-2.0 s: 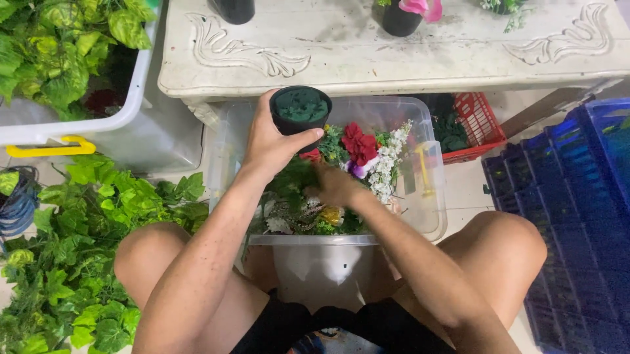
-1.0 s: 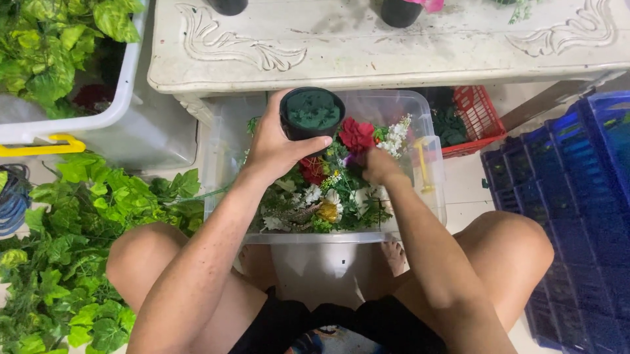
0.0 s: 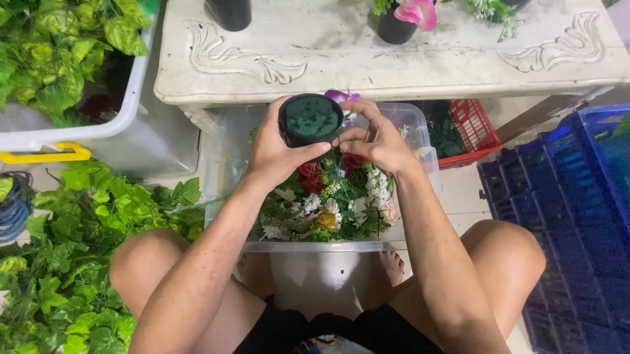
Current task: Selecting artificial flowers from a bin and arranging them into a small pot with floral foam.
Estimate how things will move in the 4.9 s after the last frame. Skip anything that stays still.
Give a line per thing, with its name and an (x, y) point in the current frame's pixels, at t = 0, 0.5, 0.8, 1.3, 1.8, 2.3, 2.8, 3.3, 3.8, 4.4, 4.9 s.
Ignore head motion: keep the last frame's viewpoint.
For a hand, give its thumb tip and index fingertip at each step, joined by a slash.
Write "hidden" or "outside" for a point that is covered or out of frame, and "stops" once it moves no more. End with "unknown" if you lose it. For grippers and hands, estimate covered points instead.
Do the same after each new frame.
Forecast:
small black pot with green floral foam: (310, 121) (310, 121) (313, 125) (324, 133) (330, 140) (328, 140) (324, 140) (321, 141) stops
purple and white artificial flower: (343, 102) (343, 68) (366, 58) (388, 66) (364, 69) (347, 76) (345, 84) (337, 94) (340, 97) (339, 85) (340, 78)
left hand: (337, 145)/(302, 93) (338, 147)/(303, 93) (327, 152)/(303, 98) (343, 160)/(314, 106) (346, 170)/(325, 109) (350, 170)/(327, 109) (345, 168)/(321, 113) (348, 165)/(317, 105) (344, 164)/(314, 107) (346, 159)/(314, 111) (348, 158)/(318, 114)
right hand: (341, 145)/(341, 104) (350, 118)/(360, 76) (358, 107)/(362, 88) (364, 91)/(361, 97) (338, 107)/(340, 120) (338, 115)/(340, 126) (338, 114)/(337, 119) (328, 120)/(330, 125) (331, 124)/(337, 132) (327, 113)/(331, 122) (326, 112)/(330, 123)

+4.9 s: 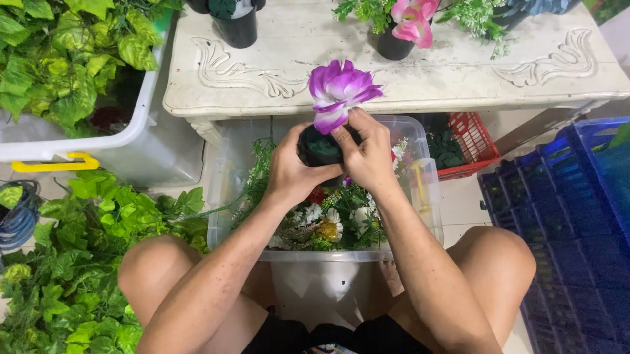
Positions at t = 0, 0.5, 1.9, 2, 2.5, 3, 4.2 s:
purple and white artificial flower: (343, 93) (337, 101) (334, 111) (333, 112) (328, 120) (334, 104) (320, 133)
left hand: (349, 169)/(321, 126) (350, 164)/(321, 125) (350, 163)/(320, 127) (348, 162)/(318, 128) (347, 165)/(317, 127) (343, 155)/(305, 113) (344, 162)/(310, 116)
right hand: (329, 124)/(333, 134) (327, 130)/(325, 131) (333, 126)/(329, 124) (334, 126)/(328, 125) (330, 132)/(332, 137) (331, 130)/(332, 129) (334, 137)/(322, 133)

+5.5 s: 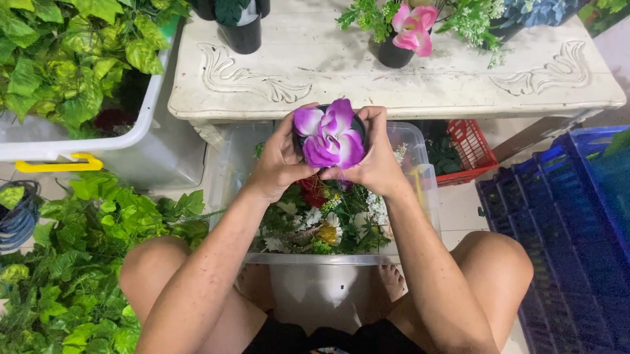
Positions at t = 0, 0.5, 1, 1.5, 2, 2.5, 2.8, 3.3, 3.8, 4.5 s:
small black pot with green floral foam: (330, 140) (333, 135) (343, 121) (351, 128) (350, 130) (344, 139) stops
purple and white artificial flower: (330, 135) (344, 92) (359, 80) (370, 85) (372, 89) (365, 107) (372, 102) (377, 103) (387, 105) (374, 82)
left hand: (324, 173)/(313, 105) (326, 156)/(300, 106) (322, 159)/(312, 115) (317, 156)/(321, 160) (317, 151)/(315, 145) (313, 151)/(313, 144) (316, 154)/(318, 147) (322, 157)/(323, 154) (314, 151)/(318, 149) (321, 155)/(316, 155)
right hand: (320, 175)/(358, 119) (359, 135)/(343, 116) (371, 118)/(351, 101) (353, 132)/(371, 94) (345, 145)/(371, 97) (336, 150)/(346, 115) (345, 155)/(355, 113) (345, 159)/(358, 105) (350, 159)/(369, 105) (344, 145)/(356, 117)

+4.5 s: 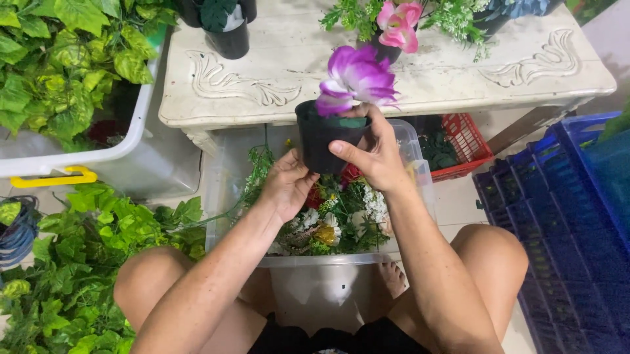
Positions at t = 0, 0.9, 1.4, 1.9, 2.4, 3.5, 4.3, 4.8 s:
small black pot with green floral foam: (331, 136) (304, 147) (314, 167) (316, 171) (317, 173) (316, 169) (309, 147) (309, 150)
purple and white artificial flower: (358, 80) (314, 98) (333, 121) (330, 122) (336, 111) (338, 108) (326, 95) (322, 105)
left hand: (310, 155)/(305, 155) (313, 137)/(304, 115) (322, 156)/(319, 134) (323, 157)/(321, 142) (319, 154)/(317, 146) (334, 154)/(321, 140) (322, 147)/(301, 123) (306, 141)/(291, 126)
right hand: (331, 144)/(342, 116) (302, 174)/(312, 128) (322, 148)/(322, 139) (328, 148)/(343, 153) (328, 137)/(330, 148) (325, 139)/(328, 139) (320, 136)/(320, 125) (312, 144)/(312, 135)

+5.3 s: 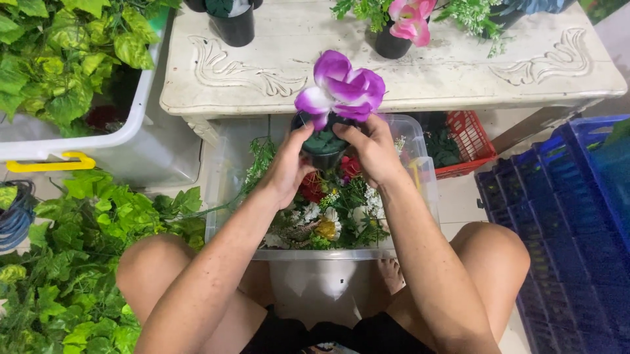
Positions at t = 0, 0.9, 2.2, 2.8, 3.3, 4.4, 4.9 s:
small black pot with green floral foam: (323, 144) (318, 139) (310, 150) (306, 147) stops
purple and white artificial flower: (341, 89) (324, 83) (316, 82) (311, 77) (311, 75) (308, 74) (305, 72)
left hand: (313, 123)/(315, 122) (299, 116)/(301, 121) (293, 122)/(300, 132) (289, 122)/(301, 125) (290, 119)/(302, 126) (288, 118)/(297, 124) (284, 120)/(289, 120)
right hand: (333, 124)/(331, 117) (337, 115)/(329, 101) (313, 210)/(309, 216) (330, 192)/(330, 193) (348, 183)/(343, 174) (292, 215)/(285, 203) (339, 164)/(348, 160)

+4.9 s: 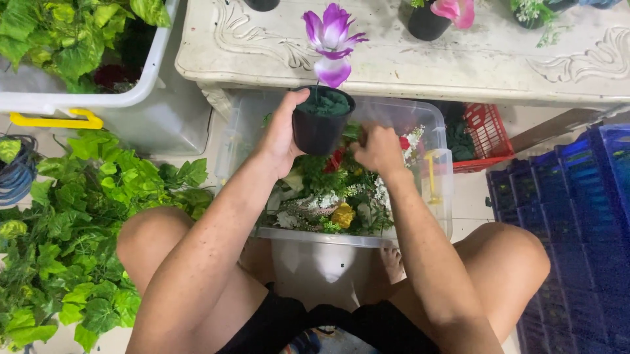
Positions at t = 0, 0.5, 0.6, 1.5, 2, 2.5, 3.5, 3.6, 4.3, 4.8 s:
small black pot with green floral foam: (322, 120) (321, 118) (321, 118) (316, 112) (299, 98) (286, 96) (339, 135) (342, 137) stops
purple and white artificial flower: (333, 41) (330, 37) (330, 38) (315, 38) (285, 14) (267, 14) (332, 58) (331, 61) (336, 71) (345, 79)
green artificial foliage sprig: (327, 169) (332, 169) (332, 169) (322, 192) (354, 161) (389, 103) (565, 40) (552, 15) (516, 6) (518, 13)
left hand: (306, 93)/(309, 94) (304, 91)/(311, 97) (306, 91)/(313, 99) (338, 113)/(308, 74) (326, 96)/(285, 57) (307, 90)/(273, 64) (357, 145)/(336, 108) (367, 151)/(339, 110) (371, 160)/(331, 110) (376, 162)/(340, 110)
right hand: (353, 146)/(363, 143) (359, 161)/(372, 108) (331, 178)/(323, 146) (310, 190)/(305, 182) (367, 148)/(358, 142) (465, 142)/(438, 107) (436, 83)/(440, 64) (434, 72)/(455, 45) (411, 78)/(428, 75) (417, 76)/(428, 74)

